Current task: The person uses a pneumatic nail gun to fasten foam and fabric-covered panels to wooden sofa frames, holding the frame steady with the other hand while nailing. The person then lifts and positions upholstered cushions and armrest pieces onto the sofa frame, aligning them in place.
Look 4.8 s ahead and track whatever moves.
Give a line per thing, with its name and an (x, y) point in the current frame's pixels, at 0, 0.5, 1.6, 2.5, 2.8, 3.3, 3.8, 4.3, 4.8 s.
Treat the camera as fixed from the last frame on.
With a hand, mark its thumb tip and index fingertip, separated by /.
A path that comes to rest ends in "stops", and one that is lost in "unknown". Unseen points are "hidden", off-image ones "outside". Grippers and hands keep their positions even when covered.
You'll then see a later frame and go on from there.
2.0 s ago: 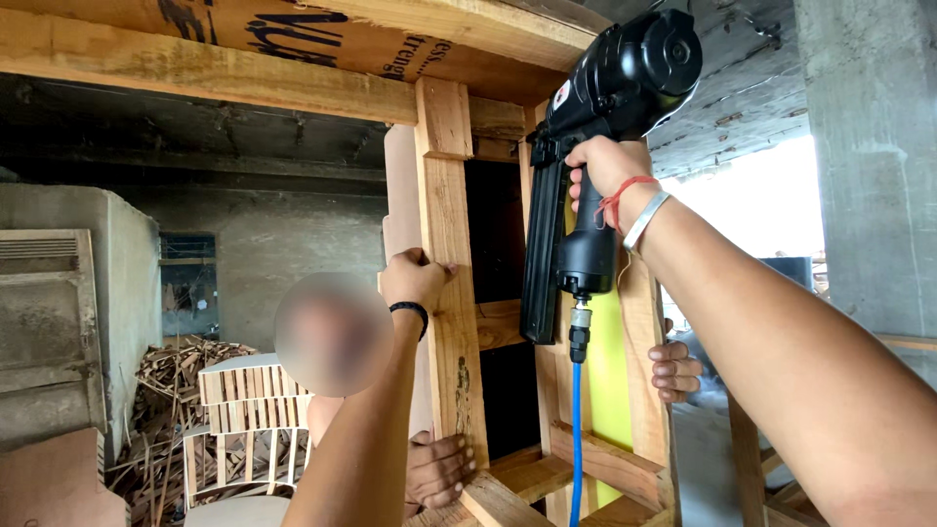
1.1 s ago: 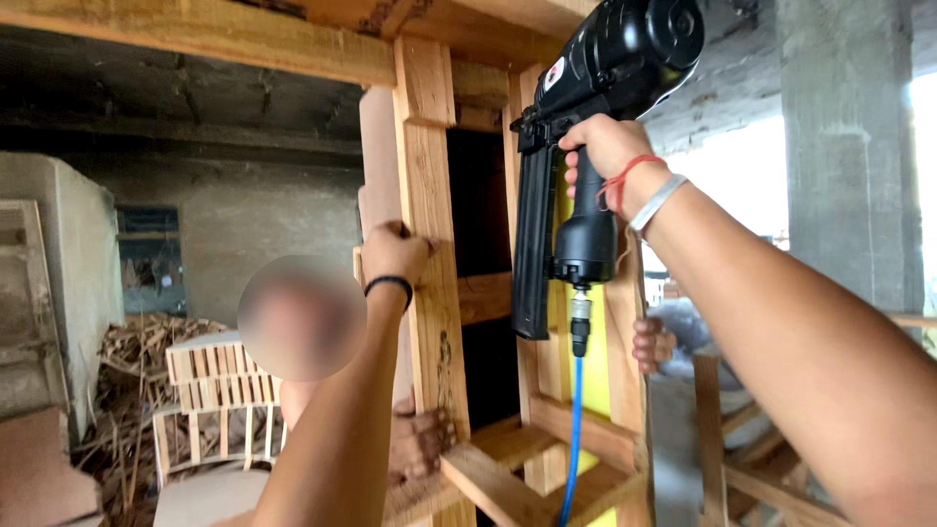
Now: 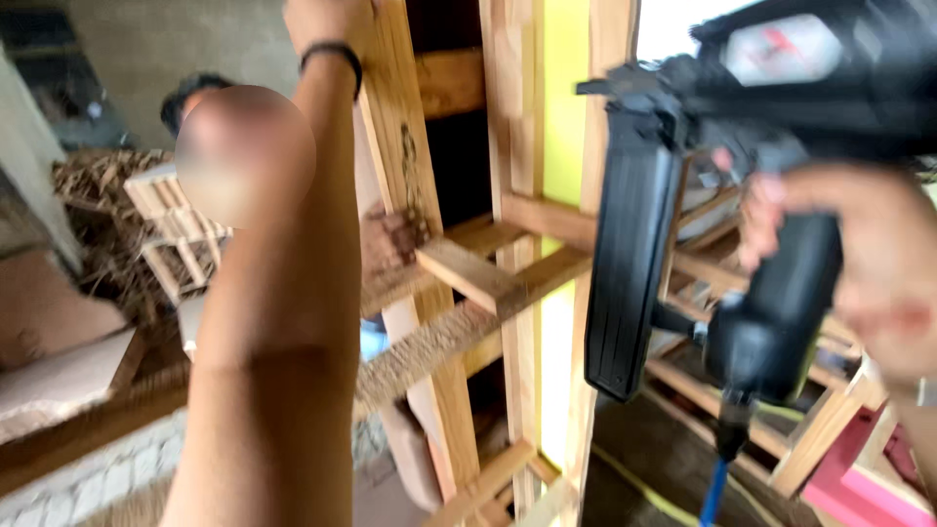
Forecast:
black pneumatic nail gun: (747, 168) (621, 422) (541, 362) (533, 422) (539, 419) (536, 423) (487, 460) (492, 466) (517, 471)
blue air hose: (713, 495) outside (504, 490) outside outside outside outside outside outside
right hand: (768, 197)/(751, 208) (593, 455)/(585, 416) (495, 368)/(497, 354) (511, 452)/(516, 429) (518, 438)/(522, 423) (514, 449)/(517, 435) (465, 489)/(471, 477) (466, 497)/(470, 486) (502, 509)/(501, 496)

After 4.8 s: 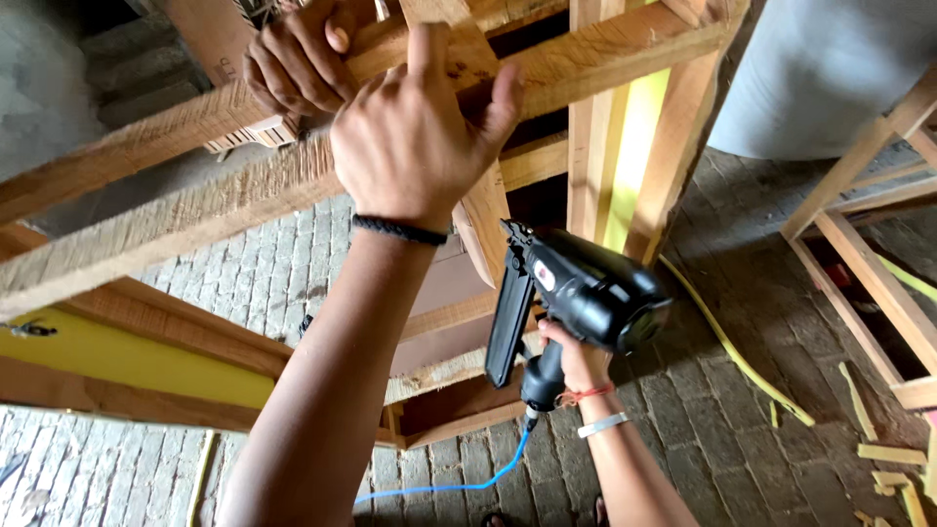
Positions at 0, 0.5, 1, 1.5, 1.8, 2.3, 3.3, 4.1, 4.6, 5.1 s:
black pneumatic nail gun: (574, 297) (548, 345) (415, 487) outside outside outside outside outside outside outside
blue air hose: (461, 486) outside outside outside outside outside outside outside outside outside
left hand: (507, 63)/(422, 29) (456, 348)/(443, 309) outside outside outside outside outside outside outside outside
right hand: (543, 325)/(548, 314) (548, 381)/(517, 361) outside/(389, 525) outside outside outside outside outside outside outside

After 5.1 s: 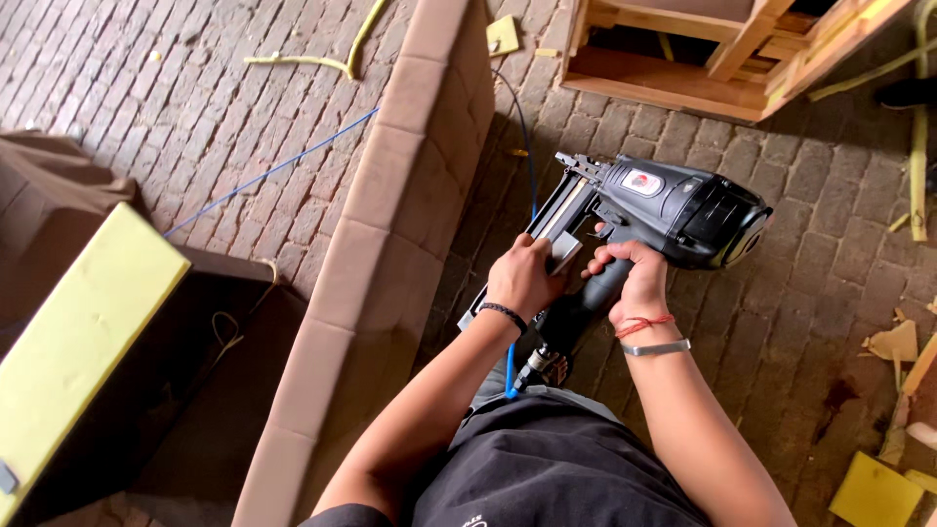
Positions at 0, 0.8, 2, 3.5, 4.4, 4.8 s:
black pneumatic nail gun: (641, 227) (799, 169) outside outside outside outside
blue air hose: (511, 366) (571, 270) hidden outside (724, 87) (716, 31)
grey strip of nails: (564, 249) (697, 145) outside outside outside outside
left hand: (562, 275)/(545, 262) (585, 223)/(587, 222) outside outside outside outside
right hand: (617, 246)/(601, 229) (777, 180)/(758, 169) outside outside outside outside

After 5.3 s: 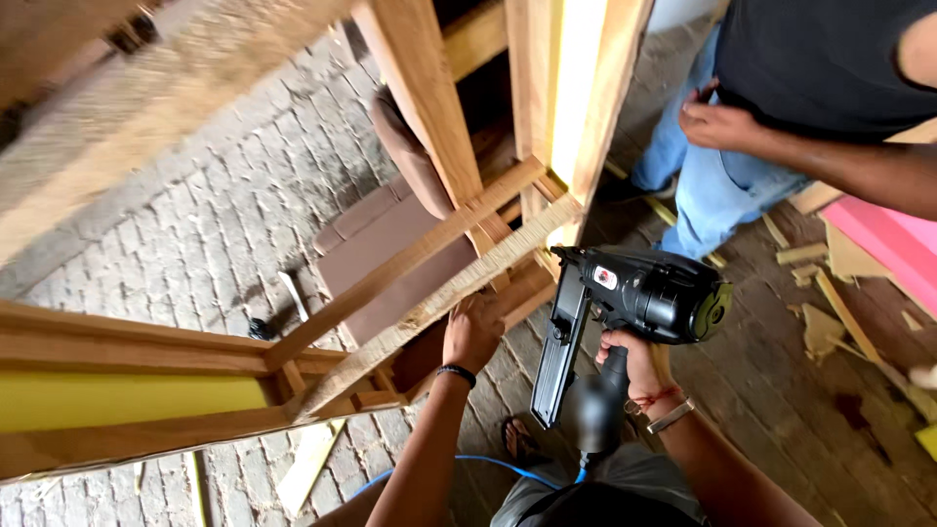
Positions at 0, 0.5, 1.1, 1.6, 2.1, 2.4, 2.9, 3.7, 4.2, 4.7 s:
black pneumatic nail gun: (618, 310) (613, 314) (553, 245) (547, 246) (545, 228) (546, 233) (528, 256) (520, 252) (532, 256) (539, 242)
blue air hose: (490, 461) (513, 396) (515, 338) (523, 337) (518, 341) (520, 333) (524, 341) (515, 336) (520, 335) (509, 324)
left hand: (499, 322)/(494, 302) (505, 255)/(477, 249) (495, 234)/(471, 232) (496, 234)/(472, 227) (487, 239)/(458, 224) (461, 205)/(460, 202) (461, 207)/(454, 201) (452, 207)/(444, 208) stops
right hand: (608, 334)/(607, 329) (595, 329)/(592, 322) (532, 260)/(532, 262) (527, 252)/(542, 238) (525, 244)/(537, 233) (528, 244)/(534, 231) (515, 273)/(518, 260) (503, 270)/(508, 260) (514, 271)/(520, 259) (519, 254)/(522, 247)

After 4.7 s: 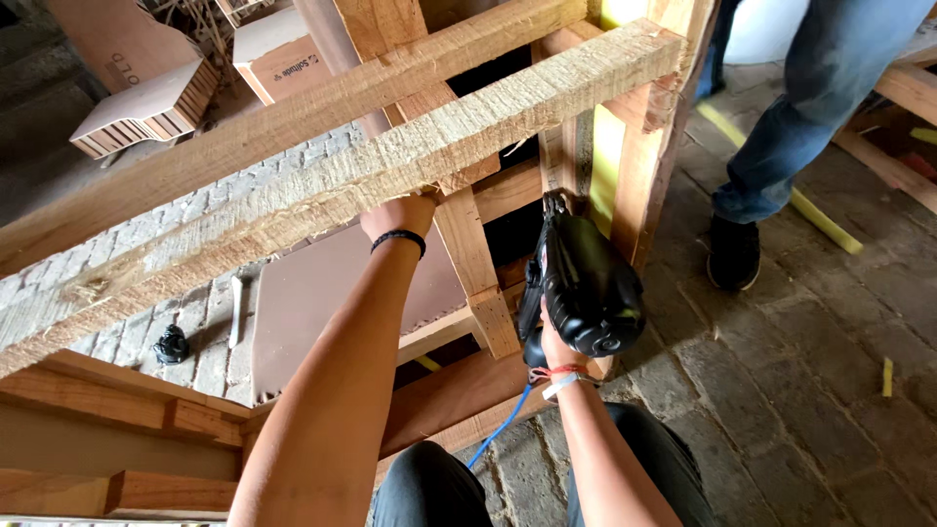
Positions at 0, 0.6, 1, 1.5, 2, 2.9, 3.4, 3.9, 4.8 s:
black pneumatic nail gun: (583, 284) (578, 339) (594, 360) (584, 401) (558, 398) (622, 486) outside hidden hidden
blue air hose: (502, 425) (532, 497) outside outside (436, 473) outside outside hidden hidden
grey strip of nails: hidden hidden hidden (544, 372) (535, 366) (576, 432) outside hidden hidden
left hand: (436, 190)/(416, 193) (434, 194)/(424, 189) (441, 190)/(424, 183) (446, 196)/(418, 186) (443, 206)/(409, 197) (433, 288)/(413, 264) outside outside unknown
right hand: (542, 298)/(552, 290) (549, 362)/(562, 350) (563, 379)/(568, 377) (563, 406)/(562, 407) (553, 391)/(552, 396) (599, 492)/(592, 479) outside unknown

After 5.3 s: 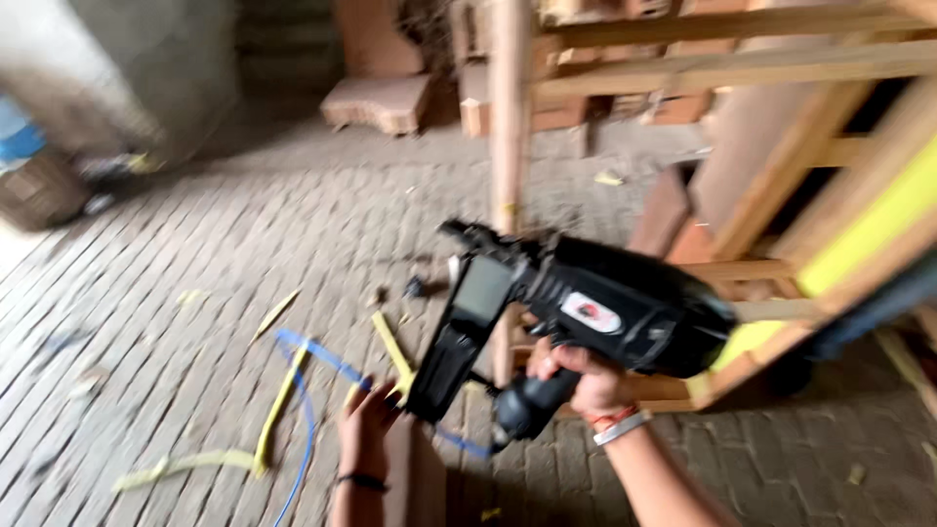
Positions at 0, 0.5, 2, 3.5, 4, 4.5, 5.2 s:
black pneumatic nail gun: (578, 315) (452, 280) (3, 321) outside outside outside hidden
blue air hose: (329, 360) (289, 353) outside outside outside hidden hidden
grey strip of nails: (482, 287) (376, 286) outside hidden hidden hidden hidden
left hand: (378, 388)/(376, 374) (350, 380)/(357, 377) outside outside outside outside outside
right hand: (563, 352)/(533, 320) (441, 313)/(440, 316) (28, 344)/(12, 345) outside outside outside outside

